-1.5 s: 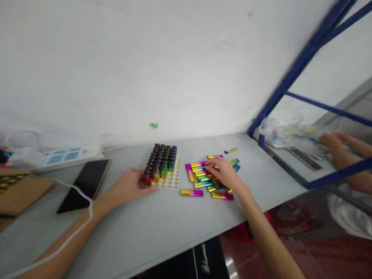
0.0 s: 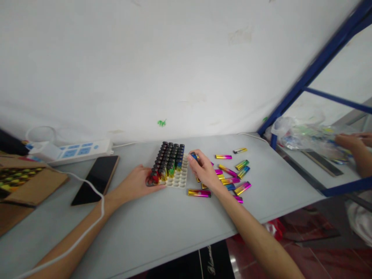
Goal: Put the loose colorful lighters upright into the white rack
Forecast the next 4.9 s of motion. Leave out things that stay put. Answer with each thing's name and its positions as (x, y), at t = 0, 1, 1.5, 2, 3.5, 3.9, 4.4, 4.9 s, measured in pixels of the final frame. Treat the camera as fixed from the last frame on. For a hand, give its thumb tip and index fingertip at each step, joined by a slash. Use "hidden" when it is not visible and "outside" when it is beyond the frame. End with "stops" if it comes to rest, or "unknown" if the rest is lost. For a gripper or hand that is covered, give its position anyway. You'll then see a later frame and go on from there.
blue and gold lighter: (196, 159) (194, 166) (182, 166) (179, 170) stops
blue and gold lighter: (244, 172) (244, 172) (244, 172) (244, 172) (205, 150) (195, 163) (195, 163) (182, 168)
right hand: (187, 156)/(188, 160) (192, 150)/(186, 163) (181, 165)/(183, 168) (174, 173)/(182, 175) (201, 144)/(201, 149) (187, 160)/(193, 170) (186, 159)/(190, 167) (176, 170)/(185, 176)

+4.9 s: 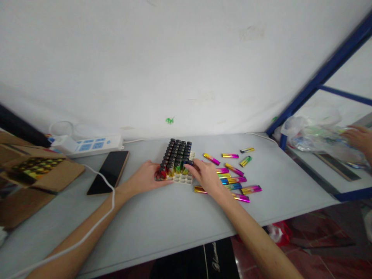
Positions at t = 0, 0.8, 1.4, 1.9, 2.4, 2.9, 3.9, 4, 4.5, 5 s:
blue and gold lighter: (189, 164) (205, 152) (207, 165) (207, 165) (207, 165) (207, 165) (207, 165) (207, 165) hidden hidden
pink and gold lighter: (212, 159) (212, 159) (212, 159) (211, 156) (207, 141) (206, 150) (198, 142) (196, 145) (194, 148) (193, 149)
left hand: (173, 181)/(160, 180) (173, 181)/(159, 180) (172, 180)/(158, 179) (172, 180)/(158, 180) (172, 180)/(159, 180) (172, 180)/(158, 180) (172, 180)/(158, 179) (172, 180)/(158, 180) (172, 180)/(158, 180) (167, 177)/(154, 176)
right hand: (183, 166)/(192, 173) (203, 148)/(207, 156) (221, 154)/(223, 160) (213, 161)/(215, 161) (207, 135)/(206, 138) (196, 145)/(202, 158) (194, 140)/(199, 148) (193, 143)/(195, 148) (193, 151)/(191, 151) (191, 152)/(189, 151)

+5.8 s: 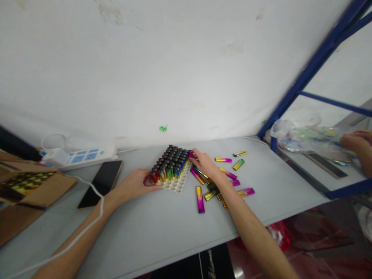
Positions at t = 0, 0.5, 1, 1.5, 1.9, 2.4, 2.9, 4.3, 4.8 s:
left hand: (163, 186)/(149, 184) (163, 186)/(149, 185) (162, 186)/(148, 184) (163, 185)/(148, 184) (164, 185)/(149, 184) (162, 186)/(150, 185) (163, 189)/(160, 172) (158, 184)/(158, 165) (158, 181)/(154, 164)
right hand: (190, 159)/(189, 158) (190, 159)/(189, 158) (190, 159)/(189, 158) (189, 163)/(190, 161) (190, 163)/(189, 161) (189, 162)/(190, 162) (187, 180)/(186, 160) (181, 176)/(181, 161) (181, 176)/(177, 150)

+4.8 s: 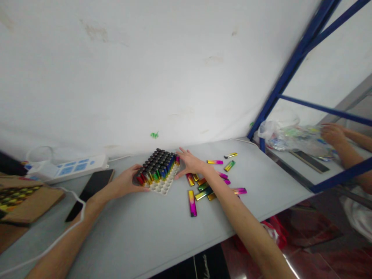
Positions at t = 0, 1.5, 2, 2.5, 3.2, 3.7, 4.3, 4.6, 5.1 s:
pink and gold lighter: (223, 176) (187, 159) (194, 162) (187, 159) (177, 161) stops
pink and gold lighter: (190, 179) (190, 179) (190, 179) (190, 179) (190, 179) (190, 179) (186, 172) (183, 161) (190, 159)
left hand: (151, 188)/(147, 171) (153, 191)/(147, 179) stops
right hand: (175, 181)/(170, 155) (186, 153)/(184, 158) (187, 157)/(194, 169) (183, 158)/(184, 164) (178, 163)/(180, 166) (175, 165)/(181, 167) (185, 175)/(188, 174) (182, 163)/(184, 164) (183, 156)/(191, 167)

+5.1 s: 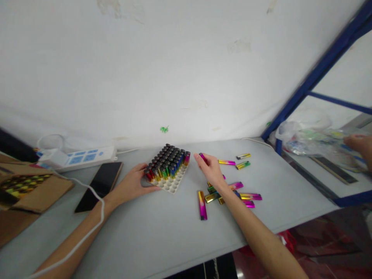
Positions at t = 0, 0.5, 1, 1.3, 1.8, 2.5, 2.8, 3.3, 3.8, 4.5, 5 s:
pink and gold lighter: (204, 159) (200, 159) (189, 161) (187, 162) stops
pink and gold lighter: (202, 205) (202, 205) (202, 205) (202, 205) (202, 205) (202, 205) (202, 205) (198, 197) (206, 180) (193, 159) (192, 172)
right hand: (195, 154)/(202, 166) (192, 157)/(194, 162) (188, 160)/(190, 165) (187, 162)/(188, 165) (186, 161)/(187, 163) (185, 163)/(186, 163) (187, 167)/(192, 169) (198, 199)/(198, 197) (203, 176)/(197, 171) (187, 155)/(190, 165) (191, 159)/(193, 178)

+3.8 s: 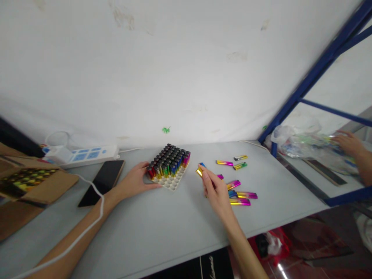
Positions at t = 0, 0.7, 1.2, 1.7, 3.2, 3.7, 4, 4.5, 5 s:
pink and gold lighter: (205, 177) (193, 157) (192, 170) hidden (183, 165) stops
pink and gold lighter: (219, 177) (219, 177) (219, 177) (219, 177) (219, 177) (212, 179) (216, 178) (212, 162) (209, 149)
right hand: (202, 174)/(196, 170) (188, 154)/(189, 163) (191, 158)/(192, 176) unknown

